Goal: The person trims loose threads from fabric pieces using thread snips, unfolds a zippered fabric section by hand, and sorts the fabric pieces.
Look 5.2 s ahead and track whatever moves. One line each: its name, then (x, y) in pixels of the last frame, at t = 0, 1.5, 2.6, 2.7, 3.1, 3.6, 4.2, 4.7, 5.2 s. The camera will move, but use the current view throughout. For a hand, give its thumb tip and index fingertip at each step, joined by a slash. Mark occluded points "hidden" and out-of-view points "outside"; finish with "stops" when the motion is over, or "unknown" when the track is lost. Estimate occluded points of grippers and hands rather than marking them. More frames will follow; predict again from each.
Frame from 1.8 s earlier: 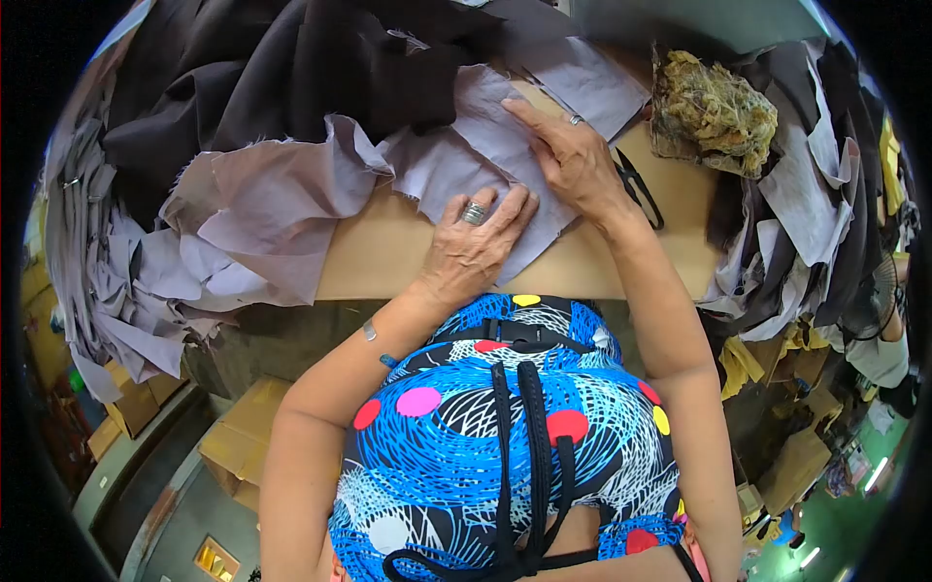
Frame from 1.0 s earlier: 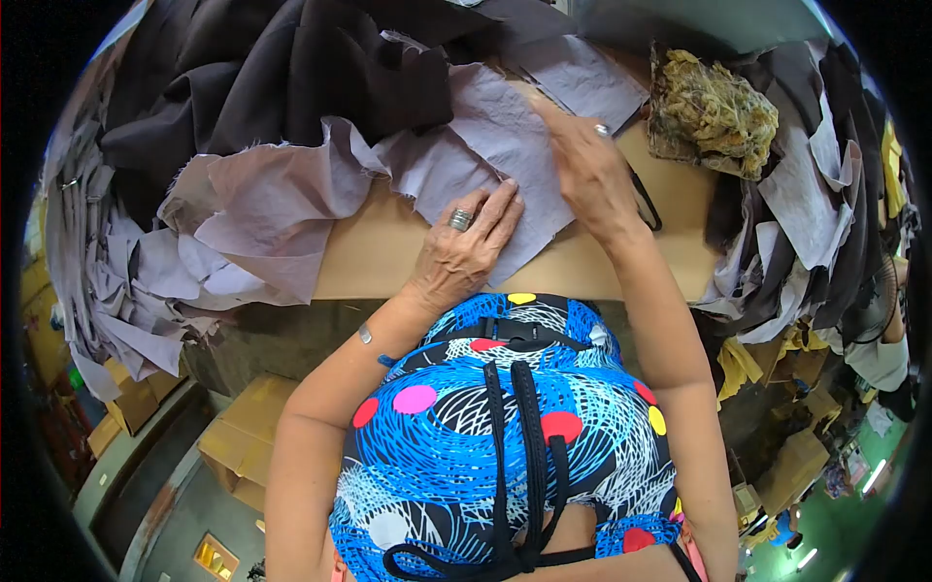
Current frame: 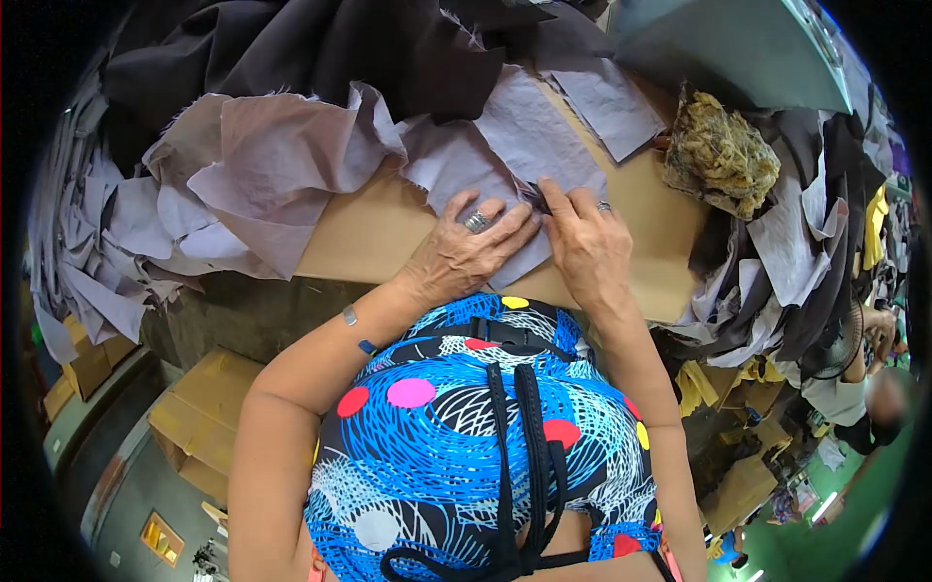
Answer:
black thread snips: (537, 199) (527, 190) (490, 112) (493, 96) (538, 140) (520, 173) (466, 130) (457, 123) (459, 122)
lilac and dark brown sewn fabric piece: (504, 167) (502, 166) (481, 162) (479, 160) (498, 167) (495, 169) (478, 178) (467, 174) (458, 168)
left hand: (499, 251)/(530, 220) (501, 250)/(529, 218) (500, 256)/(520, 242) (501, 256)/(523, 240) (476, 156)/(463, 110) (477, 166)/(444, 80) (465, 160)/(431, 73) (454, 144)/(395, 58) (420, 101)/(451, 68)
right hand: (556, 220)/(547, 183) (543, 208)/(535, 174) (505, 134)/(494, 97) (508, 120)/(499, 80) (532, 158)/(537, 118) (540, 194)/(527, 156) (489, 151)/(476, 116) (477, 142)/(464, 110) (474, 134)/(466, 115)

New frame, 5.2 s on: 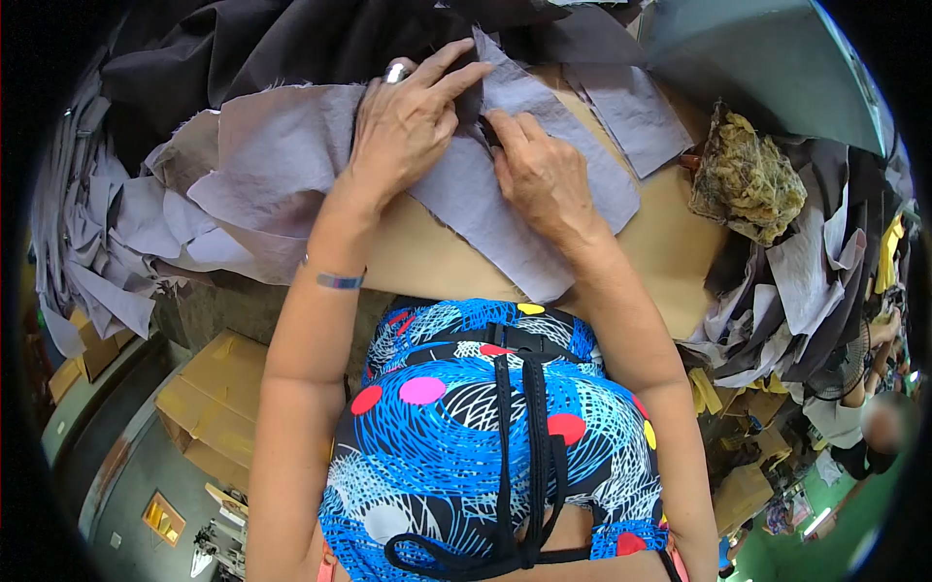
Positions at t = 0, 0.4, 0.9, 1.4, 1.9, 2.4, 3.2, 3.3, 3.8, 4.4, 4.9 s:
black thread snips: (489, 132) (486, 132) (489, 132) (471, 119) (475, 117) (612, 165) (661, 222) stops
lilac and dark brown sewn fabric piece: (485, 178) (485, 177) (491, 186) (485, 192) (490, 193) (528, 172) (534, 170) stops
left hand: (447, 105)/(481, 71) (425, 93)/(429, 84) (477, 154)/(438, 84) (473, 158)/(436, 78) (475, 160)/(417, 82) (492, 163)/(446, 76) (520, 245)/(548, 227) (525, 254)/(551, 235) (522, 249)/(540, 232) (530, 260)/(555, 247) (520, 239)/(540, 228)
right hand: (502, 142)/(495, 122) (506, 145)/(498, 127) (505, 147)/(498, 127) (487, 135)/(484, 114) (486, 134)/(484, 112) (618, 187)/(630, 158) (589, 162)/(603, 146) (593, 162)/(605, 157) (591, 159)/(604, 156) (588, 155)/(600, 149) (579, 145)/(593, 143)

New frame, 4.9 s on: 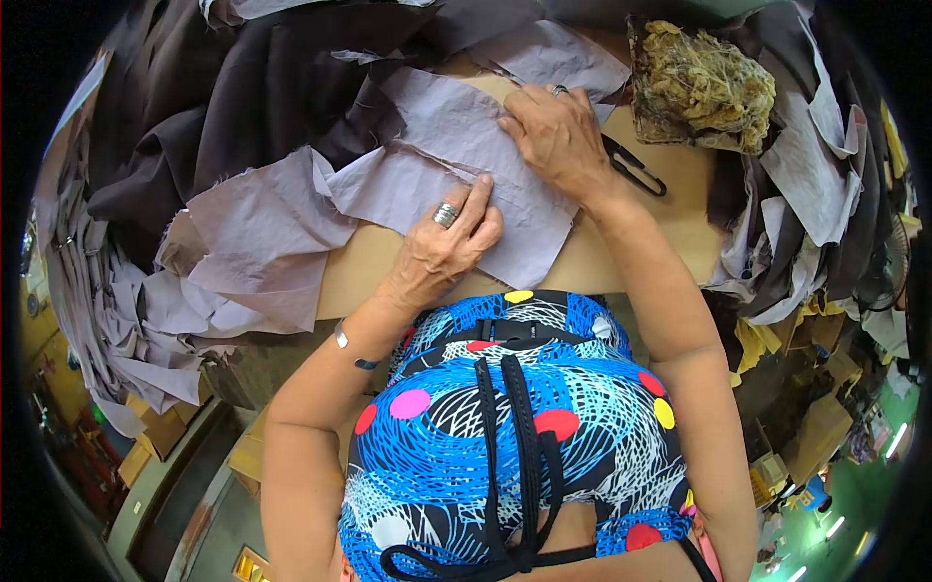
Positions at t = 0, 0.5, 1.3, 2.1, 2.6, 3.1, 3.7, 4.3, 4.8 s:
left hand: (476, 231)/(489, 214) (503, 252)/(511, 232) (455, 225)/(477, 203) (447, 217)/(457, 197) (457, 224)/(473, 209) (442, 218)/(450, 197) (433, 214)/(450, 191) (438, 209)/(456, 169) (410, 208)/(432, 179)
right hand: (500, 120)/(514, 112) (501, 121)/(512, 113) (483, 115)/(490, 105) (483, 114)/(490, 104) (476, 105)/(491, 100) (459, 106)/(473, 94) (458, 100)/(476, 93) (500, 180)/(435, 126) (485, 140)/(461, 66)

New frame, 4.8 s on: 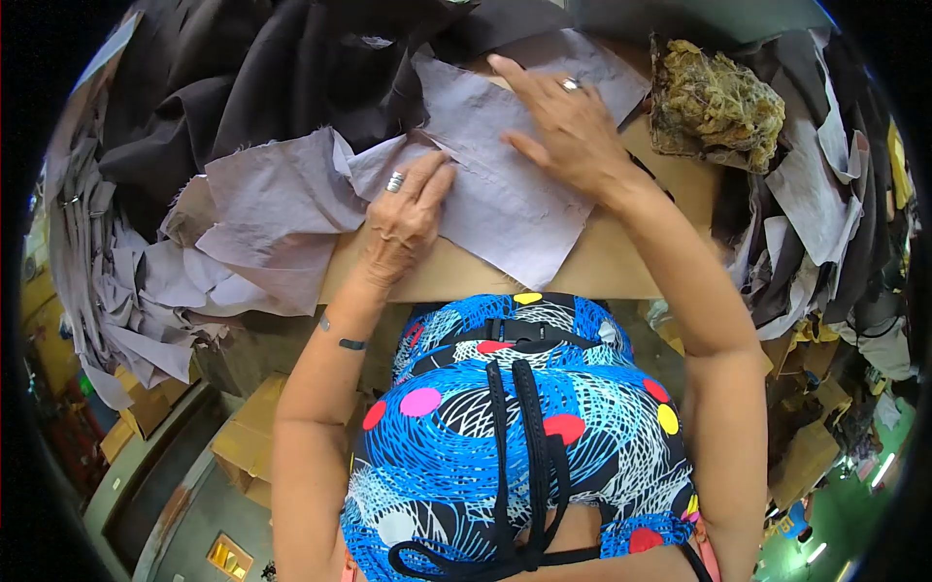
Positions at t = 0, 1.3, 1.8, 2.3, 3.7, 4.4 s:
lilac and dark brown sewn fabric piece: (485, 157) (461, 172) (457, 174) (448, 170) (450, 165) (464, 174)
left hand: (429, 198)/(454, 171) (419, 183)/(439, 164) (409, 134)/(408, 115) (393, 99)/(382, 98) (353, 194)/(357, 160) (383, 211)/(391, 205)
right hand: (509, 139)/(494, 65) (482, 165)/(458, 140) (475, 173)/(449, 143) (469, 170)/(441, 140) (500, 156)/(480, 136) (500, 176)/(484, 135)

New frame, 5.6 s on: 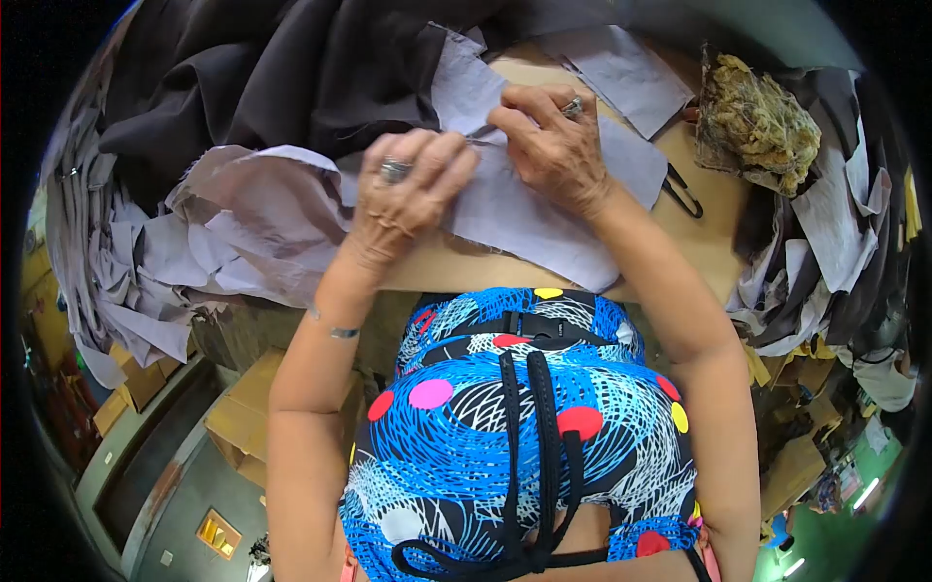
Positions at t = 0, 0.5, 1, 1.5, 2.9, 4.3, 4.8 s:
lilac and dark brown sewn fabric piece: (495, 172) (488, 178) (488, 189) (500, 170) (490, 186) (479, 185) (481, 189)
left hand: (450, 181)/(470, 144) (446, 186)/(466, 158) (447, 193)/(462, 166) (445, 185)/(460, 166) (448, 153)/(438, 145) (431, 146)/(426, 142) (432, 150)/(427, 144)
right hand: (511, 134)/(497, 119) (488, 147)/(485, 134) (465, 133)/(478, 126) (545, 142)/(559, 141) (459, 129)/(460, 123) (450, 128)/(450, 124) (442, 128)/(444, 122)

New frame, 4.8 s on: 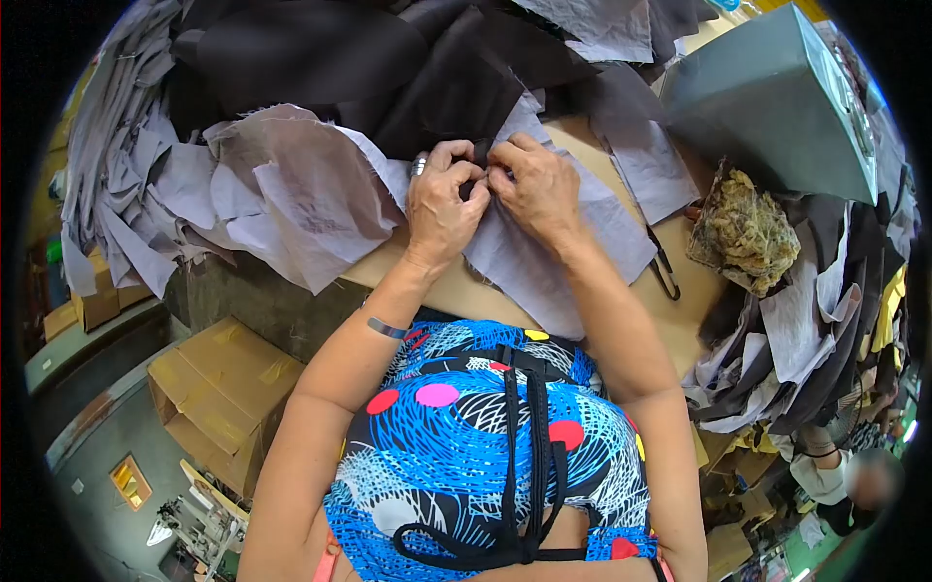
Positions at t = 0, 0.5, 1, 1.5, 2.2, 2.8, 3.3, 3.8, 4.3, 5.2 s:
lilac and dark brown sewn fabric piece: (510, 230) (512, 227) (523, 208) (512, 200) (512, 202) (506, 204) (503, 200) (500, 201) (497, 200) (489, 205)
left hand: (480, 183)/(477, 177) (481, 186)/(477, 181) (489, 177)/(495, 149) (481, 200)/(494, 121) (492, 124)/(486, 118) (492, 125)/(491, 115) (492, 129)/(494, 121) (456, 164)/(460, 139) (454, 147)/(465, 142) (463, 146)/(473, 140)
right hand: (495, 167)/(497, 163) (501, 163)/(501, 160) (537, 192)/(545, 165) (525, 223)/(542, 170) (532, 229)/(534, 192) (530, 229)/(523, 197) (522, 220)/(515, 188) (521, 222)/(513, 185) (519, 223)/(510, 184) (508, 206)/(495, 171)

